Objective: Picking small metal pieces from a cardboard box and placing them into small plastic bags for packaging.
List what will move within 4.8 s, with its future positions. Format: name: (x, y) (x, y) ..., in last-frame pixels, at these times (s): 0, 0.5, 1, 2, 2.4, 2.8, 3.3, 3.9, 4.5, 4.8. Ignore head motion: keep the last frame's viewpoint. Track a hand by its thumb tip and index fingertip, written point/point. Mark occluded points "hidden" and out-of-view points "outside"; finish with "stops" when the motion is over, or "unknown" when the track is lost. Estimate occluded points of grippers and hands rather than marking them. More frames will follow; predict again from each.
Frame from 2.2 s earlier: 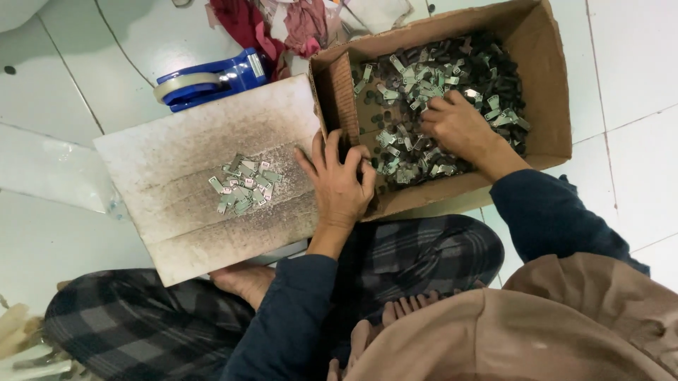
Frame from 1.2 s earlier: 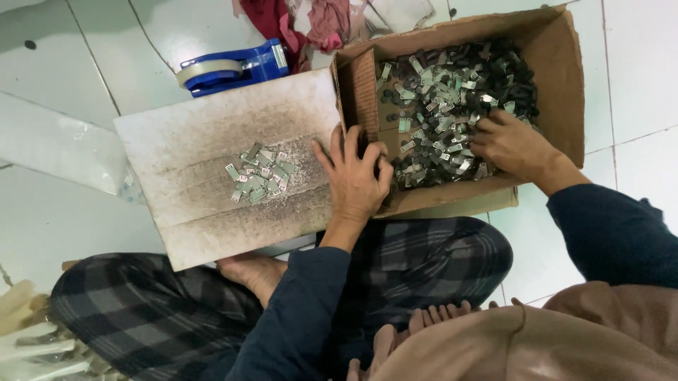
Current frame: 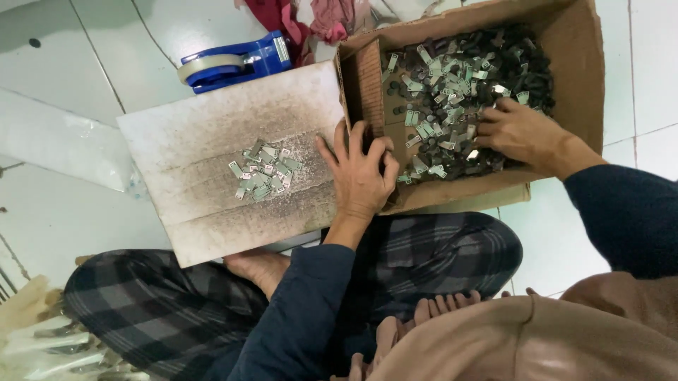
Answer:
right hand: (509, 150)/(480, 143) (449, 103)/(455, 99) (388, 82)/(383, 82) (464, 90)/(467, 87) (426, 124)/(426, 114) (504, 116)/(503, 116) (390, 158)/(390, 157) (494, 114)/(492, 114) (410, 166)/(405, 172) (470, 129)/(467, 130)

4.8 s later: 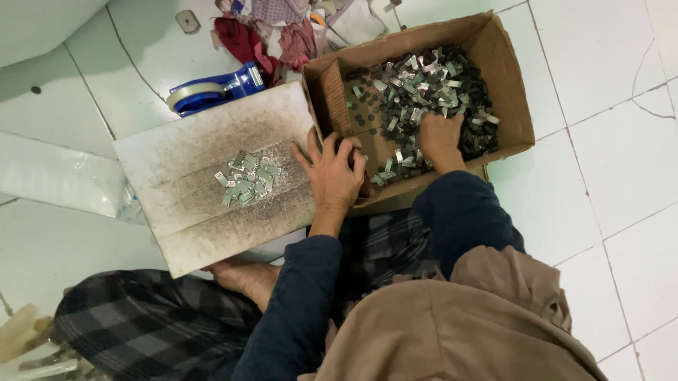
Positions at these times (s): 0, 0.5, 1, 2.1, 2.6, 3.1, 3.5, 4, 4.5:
cardboard box flap: (335, 106) (360, 133) stops
thin dark metal strip: hidden hidden (367, 130) (296, 170) (259, 188) (255, 184) stops
left hand: (355, 153)/(354, 151) (350, 153)/(357, 131) (360, 169)/(361, 157) (238, 210)/(235, 194) (244, 215)/(237, 201) (200, 215)/(206, 199) (138, 222)/(136, 208) (127, 190)/(115, 184) (134, 203)/(135, 204)
right hand: (428, 132)/(426, 133) (390, 141)/(390, 140) (374, 138)/(374, 130) (299, 179)/(296, 172) (264, 198)/(254, 186) (191, 219)/(181, 210) (131, 215)/(123, 208) stops

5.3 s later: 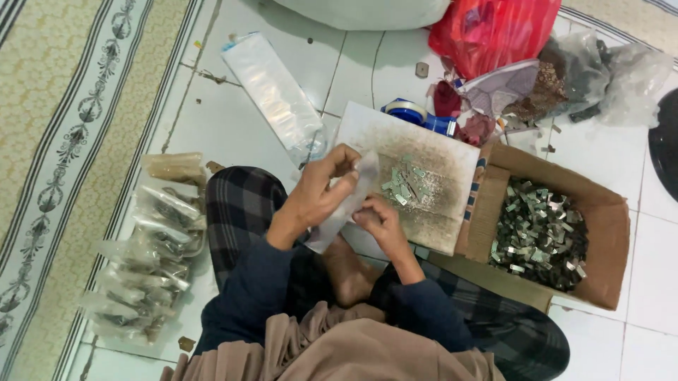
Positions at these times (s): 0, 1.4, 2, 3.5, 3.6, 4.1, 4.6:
small clear plastic bag: (345, 203) (377, 200) (380, 195) (390, 199) stops
small metal piece: hidden hidden hidden (418, 197) (426, 197) (443, 198) (397, 207)
left hand: (355, 174)/(358, 169) (384, 230)/(383, 220) (383, 224)/(379, 223) (379, 201)/(383, 191) (379, 200)/(385, 189) (385, 200)/(391, 192) (390, 201)/(392, 196)
right hand: (351, 216)/(355, 208) (399, 209)/(413, 190) (410, 204)/(417, 190) (423, 200)/(424, 194) (426, 201)/(428, 195) (456, 203)/(457, 195) (401, 215)/(402, 206)

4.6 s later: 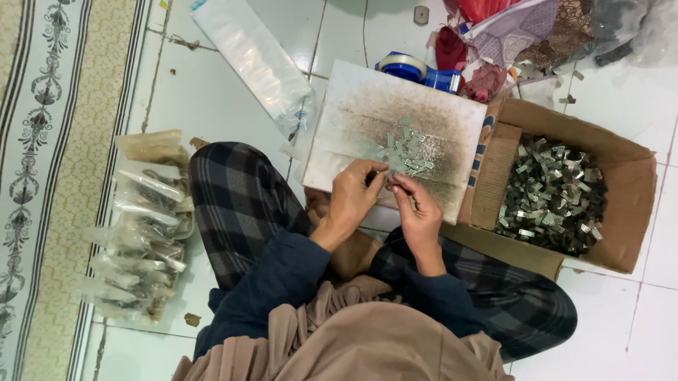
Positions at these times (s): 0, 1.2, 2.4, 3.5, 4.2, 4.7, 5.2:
small clear plastic bag: (386, 169) (395, 174) (397, 174) (385, 148) (418, 138) (425, 120) (408, 114)
small metal piece: hidden hidden (427, 166) (419, 164) (466, 144) (442, 97) hidden
left hand: (383, 172)/(384, 165) (383, 162)/(385, 156) (394, 166)/(398, 159) (376, 130)/(380, 119) (412, 115)/(416, 109) (419, 92)/(426, 81) (398, 94)/(410, 75)
right hand: (395, 186)/(395, 177) (438, 171)/(436, 166) (428, 170)/(432, 165) (418, 168)/(421, 160) (473, 147)/(475, 139) (458, 102)/(446, 98) (408, 132)/(410, 126)

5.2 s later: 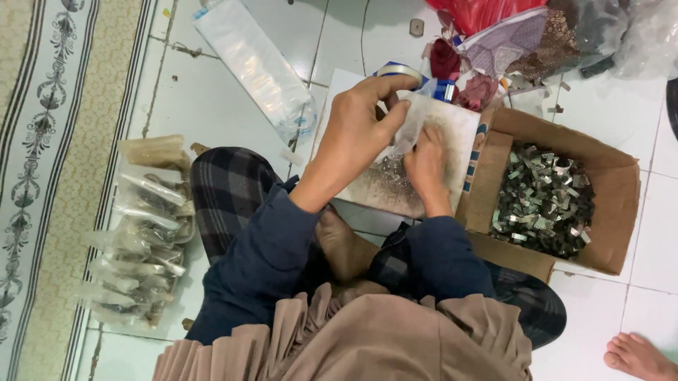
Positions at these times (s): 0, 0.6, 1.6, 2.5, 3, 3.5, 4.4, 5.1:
small clear plastic bag: (411, 119) (413, 137) (408, 119) (399, 120) (393, 115) (418, 122) (392, 130) (401, 127)
left hand: (402, 100)/(413, 82) (403, 115)/(418, 102) (387, 99)/(410, 78) (389, 87)/(408, 68) (389, 97)/(400, 97) (400, 96)/(422, 89) (385, 101)/(401, 91) (391, 105)/(414, 89)
right hand: (406, 138)/(409, 132) (459, 121)/(467, 113) (403, 140)/(399, 135) (444, 97)/(446, 88) (390, 151)/(388, 147) (467, 115)/(470, 105) (400, 161)/(398, 156) (405, 161)/(405, 159)

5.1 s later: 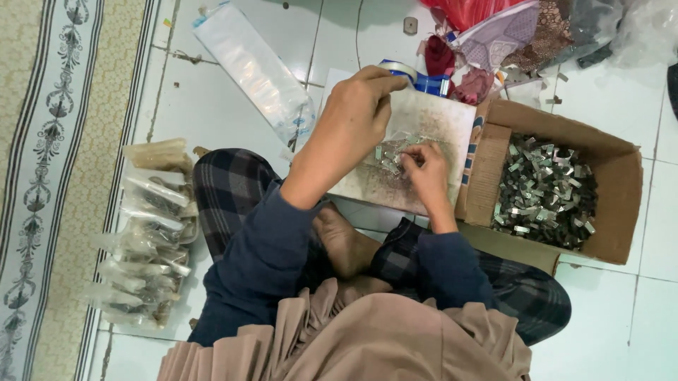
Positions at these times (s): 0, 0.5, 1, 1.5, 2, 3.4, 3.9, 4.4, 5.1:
small clear plastic bag: (394, 119) (421, 118) (415, 114) (418, 102) (423, 112) (403, 114) (424, 121) (434, 144) (414, 138)
small metal piece: (400, 155) (453, 115) hidden hidden hidden hidden hidden hidden hidden
small metal piece: hidden hidden hidden (415, 143) (465, 116) hidden hidden hidden hidden
left hand: (383, 98)/(405, 81) (396, 99)/(419, 86) (395, 91)/(418, 63) (395, 86)/(419, 59) (397, 101)/(417, 74) (384, 107)/(399, 82) (398, 106)/(415, 82) (426, 130)/(447, 103) (372, 165)/(365, 128)
right hand: (404, 156)/(404, 154) (458, 115)/(465, 106) (432, 120)/(435, 107) (417, 144)/(418, 140) (480, 116)/(481, 108) (377, 158)/(381, 152) (458, 122)/(473, 106) (422, 153)/(446, 121) (446, 144)/(449, 138)

